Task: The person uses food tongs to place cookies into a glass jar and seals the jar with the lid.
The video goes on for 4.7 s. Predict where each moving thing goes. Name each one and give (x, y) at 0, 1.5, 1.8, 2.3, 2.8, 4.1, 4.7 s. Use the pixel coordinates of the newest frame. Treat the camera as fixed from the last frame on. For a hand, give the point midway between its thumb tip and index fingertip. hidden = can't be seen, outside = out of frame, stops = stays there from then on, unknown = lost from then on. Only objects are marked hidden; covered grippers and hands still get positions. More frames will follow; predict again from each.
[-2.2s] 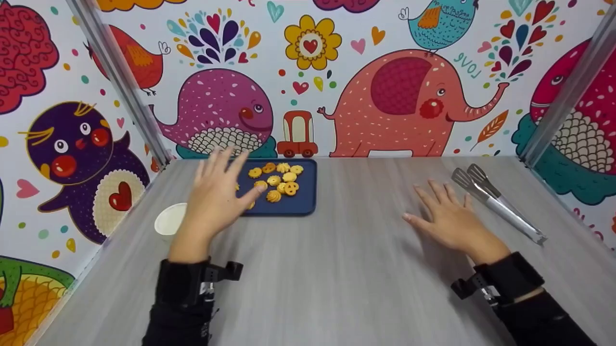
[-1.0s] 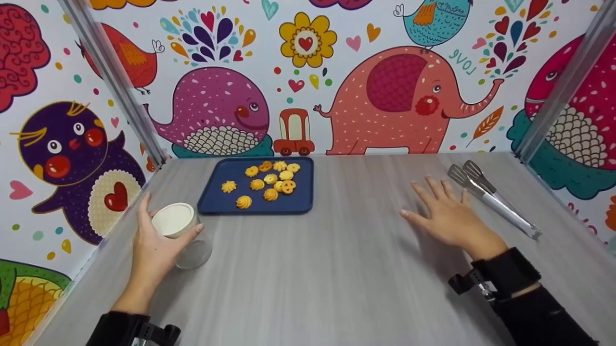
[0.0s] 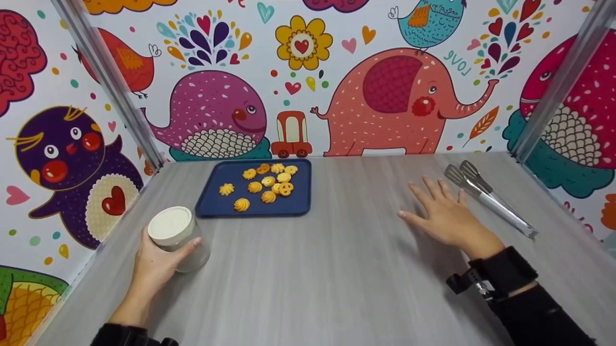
clear glass jar: hidden (271, 228) (298, 227) (323, 236) (327, 243) (330, 246) (331, 246)
round cream jar lid: hidden (267, 210) (296, 206) (320, 212) (326, 221) (329, 224) (330, 224)

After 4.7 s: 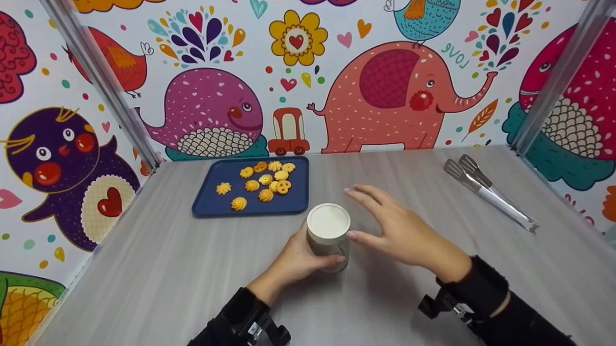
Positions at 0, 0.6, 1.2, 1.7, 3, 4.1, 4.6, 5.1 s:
right hand: (345, 217) (324, 218) (322, 223) (322, 224) (323, 225) (330, 224) stops

